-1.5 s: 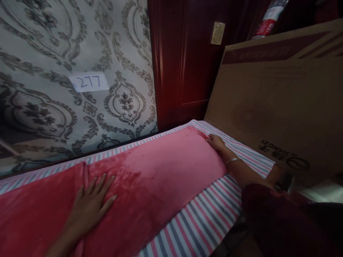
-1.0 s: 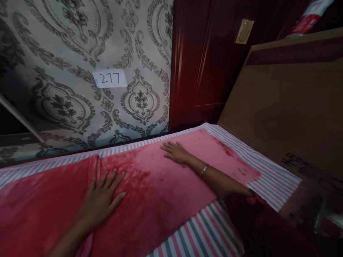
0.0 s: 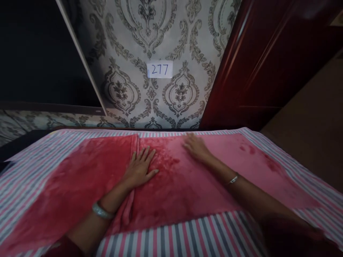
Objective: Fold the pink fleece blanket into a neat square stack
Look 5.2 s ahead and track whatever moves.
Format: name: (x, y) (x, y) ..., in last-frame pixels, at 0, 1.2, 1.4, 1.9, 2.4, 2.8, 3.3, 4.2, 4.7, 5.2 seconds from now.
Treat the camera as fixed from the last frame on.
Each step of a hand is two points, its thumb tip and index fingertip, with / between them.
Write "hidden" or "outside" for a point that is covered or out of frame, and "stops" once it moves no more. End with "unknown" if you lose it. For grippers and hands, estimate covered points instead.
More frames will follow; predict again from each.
pink fleece blanket: (161, 182) (161, 182) (161, 182) (161, 182) (161, 182) (161, 182) (168, 167) (171, 165) stops
left hand: (156, 169)/(154, 151) (157, 166)/(154, 151) (161, 172)/(161, 154) (165, 197)/(172, 176) (164, 194)/(171, 175) (162, 192)/(171, 175) (163, 193)/(174, 175) (162, 193)/(172, 174) stops
right hand: (185, 143)/(183, 136) (218, 168)/(220, 157) (191, 185)/(191, 166) (243, 176)/(246, 165) (277, 173)/(282, 168) (248, 157)/(246, 150) (274, 159)/(274, 160) (274, 158)/(276, 161) (269, 157)/(270, 159) (283, 170)/(282, 169)

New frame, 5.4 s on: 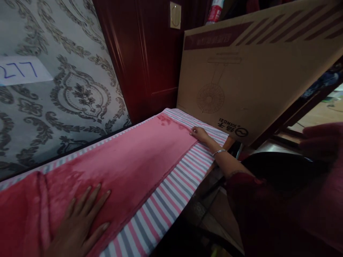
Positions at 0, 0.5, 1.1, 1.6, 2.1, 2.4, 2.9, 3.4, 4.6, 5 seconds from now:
pink fleece blanket: (99, 189) (97, 190) (119, 172) (143, 161) (146, 160) (147, 162) (137, 165) (115, 184) (99, 185) (100, 183)
left hand: (105, 221)/(108, 194) (103, 223)/(106, 196) (139, 134)/(138, 137) (159, 115)/(157, 117) (162, 114)/(159, 118) (161, 115)/(159, 116) (164, 129)/(163, 122) (164, 152)/(166, 140) (182, 155)/(182, 155) (186, 158)/(186, 158)

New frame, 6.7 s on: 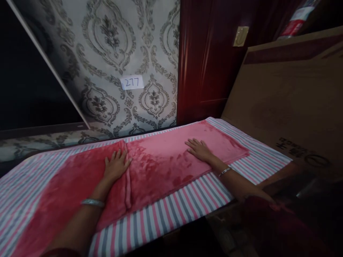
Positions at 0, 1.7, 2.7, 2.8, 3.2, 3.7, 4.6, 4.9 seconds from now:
left hand: (128, 159)/(126, 150) (124, 163)/(123, 154) (128, 160)/(125, 152) (129, 160)/(125, 152) (130, 158)/(126, 151) (131, 157)/(127, 150) (162, 196)/(169, 177) (161, 194)/(168, 177)
right hand: (187, 149)/(185, 142) (198, 128)/(198, 124) (187, 135)/(189, 132) (193, 135)/(196, 131) (184, 152)/(181, 145) (191, 163)/(187, 152) (203, 154)/(202, 145) (226, 144)/(228, 137)

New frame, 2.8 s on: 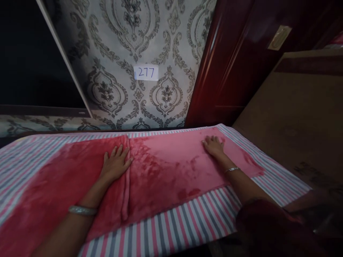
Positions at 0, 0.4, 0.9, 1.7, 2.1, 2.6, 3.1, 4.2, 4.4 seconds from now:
pink fleece blanket: (147, 175) (147, 175) (147, 175) (147, 175) (147, 175) (147, 165) (151, 171) (149, 176) (142, 173)
left hand: (130, 157)/(128, 147) (132, 156)/(128, 146) (134, 155)/(130, 146) (164, 206)/(174, 186) (162, 203)/(174, 185) (161, 202)/(173, 184) (168, 155)/(171, 157) (172, 132)/(164, 121) (162, 134)/(153, 125)
right hand: (203, 140)/(206, 136) (192, 158)/(189, 149) (198, 172)/(194, 158) (212, 163)/(211, 152) (240, 157)/(242, 149) (249, 156)/(253, 161) (241, 143)/(243, 144) (199, 185)/(186, 170) (180, 191)/(166, 179)

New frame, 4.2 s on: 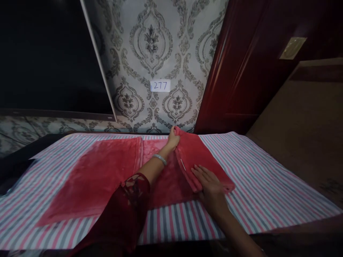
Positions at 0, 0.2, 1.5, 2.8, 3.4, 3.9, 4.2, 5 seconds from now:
pink fleece blanket: (158, 175) (153, 172) (147, 170) stops
left hand: (181, 136)/(174, 126) (172, 137)/(164, 129) (161, 139)/(155, 131) (161, 144)/(158, 139) (160, 148)/(154, 138) unknown
right hand: (202, 185)/(190, 170) (183, 188)/(172, 176) (164, 192)/(156, 180) (158, 200)/(158, 180) (206, 169)/(205, 161) (208, 176)/(209, 165) (208, 176)/(211, 165) (180, 144)/(182, 139)

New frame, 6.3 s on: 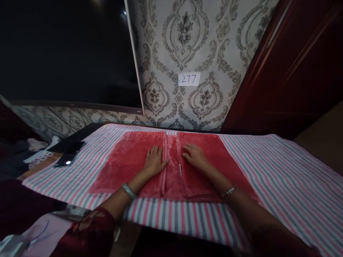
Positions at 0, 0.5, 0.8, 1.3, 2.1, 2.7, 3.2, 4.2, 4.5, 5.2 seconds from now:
pink fleece blanket: (172, 164) (170, 167) (169, 166) (170, 166) (170, 166) (172, 163) (174, 160) (209, 161) (206, 162) (206, 160)
left hand: (167, 161)/(162, 151) (162, 173)/(163, 164) (160, 172)/(164, 164) (163, 177)/(164, 164) (136, 157)/(133, 148) unknown
right hand: (183, 154)/(181, 147) (162, 140)/(165, 140) (162, 141)/(164, 139) (157, 143)/(160, 133) (147, 163)/(153, 150) unknown

